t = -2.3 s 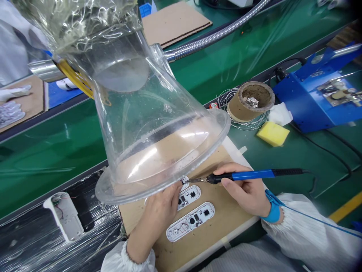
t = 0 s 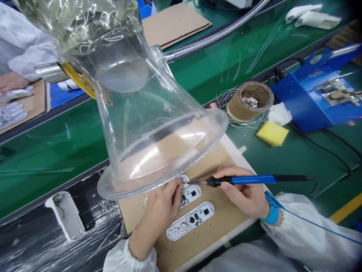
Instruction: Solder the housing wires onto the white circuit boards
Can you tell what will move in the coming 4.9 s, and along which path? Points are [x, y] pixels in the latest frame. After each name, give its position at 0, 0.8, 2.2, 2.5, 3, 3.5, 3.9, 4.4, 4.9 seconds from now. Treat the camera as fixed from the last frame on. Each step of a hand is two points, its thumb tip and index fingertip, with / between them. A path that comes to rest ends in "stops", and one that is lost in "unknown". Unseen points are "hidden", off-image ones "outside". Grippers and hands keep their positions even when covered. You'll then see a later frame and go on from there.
blue soldering iron: [249, 180] [251, 177] [247, 175] [247, 175] [249, 174] [258, 173] [253, 175] [256, 171] [260, 167]
white oval circuit board: [170, 188] [170, 188] [170, 188] [170, 188] [170, 189] [172, 190] [129, 188] [44, 171] [44, 171]
white plastic housing with wires: hidden hidden hidden hidden hidden hidden [128, 150] [27, 160] [27, 160]
white plastic housing with wires: [67, 215] [67, 215] [67, 215] [67, 215] [67, 215] [67, 215] [67, 215] [58, 227] [108, 176]
left hand: [179, 185]/[182, 186] [179, 184]/[182, 186] [179, 183]/[182, 186] [178, 182]/[182, 186] [177, 183]/[182, 187] [178, 183]/[182, 186] [130, 166]/[133, 162] [52, 206]/[59, 200] [107, 186]/[110, 185]
right hand: [220, 182]/[216, 179] [225, 178]/[219, 175] [218, 178]/[213, 175] [219, 177]/[214, 175] [221, 176]/[217, 172] [231, 171]/[225, 168] [230, 172]/[226, 170] unknown

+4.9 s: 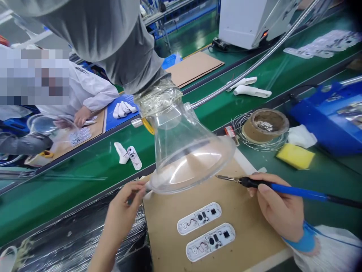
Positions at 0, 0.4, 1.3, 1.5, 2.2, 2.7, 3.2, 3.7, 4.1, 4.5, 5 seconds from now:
blue soldering iron: [280, 188] [282, 186] [291, 187] [296, 187] [291, 207] [287, 205] [286, 205] [288, 205] [288, 207] [290, 207] [293, 204]
white plastic housing with wires: [145, 184] [154, 181] [173, 176] [179, 176] [213, 193] [212, 193] [212, 192] [212, 191] [212, 192] [212, 191] [207, 190]
left hand: [144, 192]/[144, 192] [173, 183]/[175, 181] [164, 185]/[168, 183] [179, 193]/[181, 199] [204, 209]/[214, 207] [205, 210]/[214, 208] [206, 209]/[214, 209] [205, 209]/[214, 209] [205, 210]/[214, 208] [205, 209]/[214, 208] [199, 210]/[209, 209]
right hand: [258, 182]/[251, 179] [262, 181]/[256, 174] [268, 180]/[262, 176] [275, 180]/[267, 174] [260, 203]/[253, 200] [257, 203]/[250, 200] [255, 203]/[249, 200] [256, 203]/[252, 201] [256, 205]/[251, 201] [259, 204]/[253, 201] [265, 200]/[257, 198]

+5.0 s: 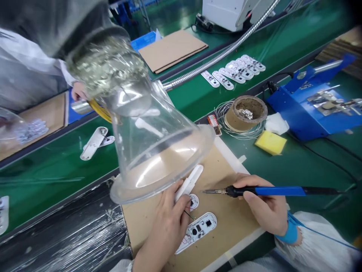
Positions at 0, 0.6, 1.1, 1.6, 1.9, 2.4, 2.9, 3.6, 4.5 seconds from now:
blue soldering iron: [268, 191] [266, 177] [259, 175] [267, 176] [272, 176] [273, 178] [269, 185] [261, 196] [260, 199]
white plastic housing with wires: [189, 184] [184, 190] [184, 190] [184, 190] [184, 190] [187, 186] [189, 186] [190, 184] [192, 185]
pair of white plastic housings: [146, 120] [118, 123] [121, 128] [111, 152] [108, 193] stops
left hand: [180, 205]/[190, 203] [137, 143]/[142, 134] [129, 131]/[127, 126] [112, 162]/[128, 157] [94, 213]/[125, 195] [179, 215]/[188, 206] [181, 209]/[190, 208] [186, 203]/[191, 204] [188, 203]/[193, 206]
right hand: [243, 190]/[236, 188] [244, 173]/[240, 173] [241, 173]/[237, 170] [246, 172]/[242, 171] [247, 171]/[244, 170] [248, 174]/[243, 172] [244, 183]/[238, 180] [233, 197]/[228, 194] [234, 199]/[228, 198]

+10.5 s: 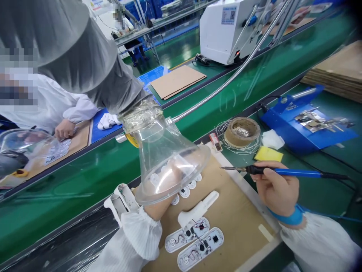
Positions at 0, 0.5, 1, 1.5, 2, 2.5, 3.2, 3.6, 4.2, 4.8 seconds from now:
blue soldering iron: [280, 172] [276, 174] [267, 202] [265, 208] [264, 213] [262, 213] [264, 212] [265, 211] [264, 214] [264, 214]
right hand: [262, 168]/[257, 165] [260, 173]/[254, 171] [248, 205]/[242, 204] [245, 212]/[239, 209] [240, 215]/[234, 211] [239, 217]/[233, 213] [241, 214]/[235, 211] [243, 213]/[237, 209] [241, 217]/[235, 215] [241, 217]/[235, 214]

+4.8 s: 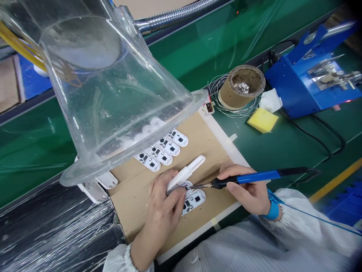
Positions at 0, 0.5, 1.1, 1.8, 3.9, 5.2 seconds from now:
blue soldering iron: [252, 178] [252, 178] [260, 168] [254, 154] [253, 153] hidden
white plastic housing with wires: [185, 174] [186, 173] [186, 174] [186, 173] [34, 125] [34, 125]
white oval circuit board: [186, 188] [186, 188] [186, 188] [187, 189] [4, 144] [4, 144]
pair of white plastic housings: [96, 185] [96, 185] [96, 185] [96, 185] [96, 185] [88, 180]
bunch of white oval circuit boards: [157, 147] [157, 147] [157, 147] [157, 147] [163, 159] [164, 178]
left hand: [179, 191]/[185, 191] [178, 191]/[185, 191] [178, 190]/[186, 190] [179, 191]/[185, 191] [159, 159]/[158, 144] [93, 193]/[96, 192]
right hand: [225, 181]/[220, 180] [225, 181]/[219, 180] [237, 171]/[230, 169] [240, 158]/[232, 160] [243, 156]/[233, 158] unknown

